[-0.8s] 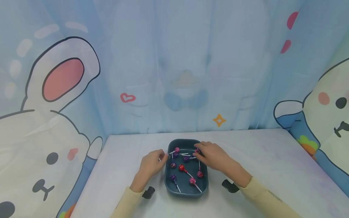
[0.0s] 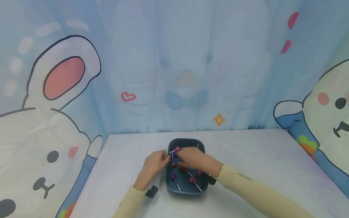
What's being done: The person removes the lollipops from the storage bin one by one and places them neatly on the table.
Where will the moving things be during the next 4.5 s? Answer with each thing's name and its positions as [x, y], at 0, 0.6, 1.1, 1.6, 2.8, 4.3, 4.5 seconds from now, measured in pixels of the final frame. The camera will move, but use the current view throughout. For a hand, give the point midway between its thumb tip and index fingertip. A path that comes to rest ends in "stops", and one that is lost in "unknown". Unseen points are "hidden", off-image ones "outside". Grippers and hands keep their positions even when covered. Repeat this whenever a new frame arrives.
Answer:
red lollipop: [182, 167] hidden hidden [182, 165] [187, 153] [212, 153] [216, 156]
right hand: [189, 160] [190, 165] [190, 165] [191, 162] [197, 153] [220, 154] [224, 156]

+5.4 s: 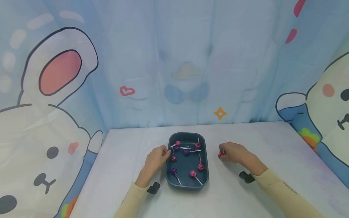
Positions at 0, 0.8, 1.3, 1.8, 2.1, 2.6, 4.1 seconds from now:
right hand: [229, 156] [229, 147] [228, 147] [223, 146] [219, 147] [210, 149] [199, 171]

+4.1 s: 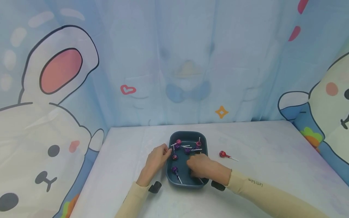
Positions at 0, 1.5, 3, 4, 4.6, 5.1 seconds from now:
pink lollipop: hidden [194, 158] [229, 149] [232, 149] [230, 152] [230, 152]
right hand: [200, 170] [203, 158] [236, 150] [237, 153] [236, 145] [233, 145]

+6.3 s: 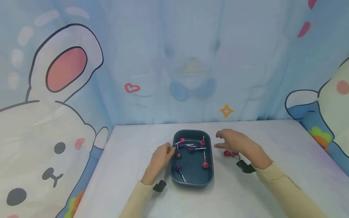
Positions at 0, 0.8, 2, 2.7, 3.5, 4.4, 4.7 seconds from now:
purple lollipop: [179, 168] [179, 168] [179, 168] [179, 168] [180, 167] [186, 159] [190, 157]
right hand: [224, 142] [210, 146] [191, 159] [188, 166] [189, 164] [194, 159] [198, 156]

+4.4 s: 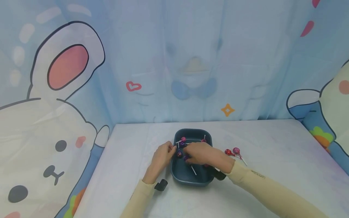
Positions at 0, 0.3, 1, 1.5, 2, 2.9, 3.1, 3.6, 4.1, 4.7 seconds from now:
purple lollipop: [187, 158] [191, 156] [203, 149] [213, 147] [227, 146] [244, 153] [246, 153] stops
right hand: [196, 158] [199, 155] [210, 149] [221, 148] [234, 148] [251, 153] [252, 154] [252, 154] [252, 154] [248, 147]

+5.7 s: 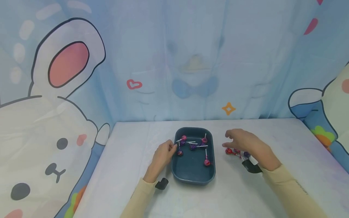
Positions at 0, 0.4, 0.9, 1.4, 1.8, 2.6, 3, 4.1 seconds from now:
right hand: [232, 142] [224, 141] [208, 144] [197, 148] [194, 152] [190, 151] [189, 150] [194, 148]

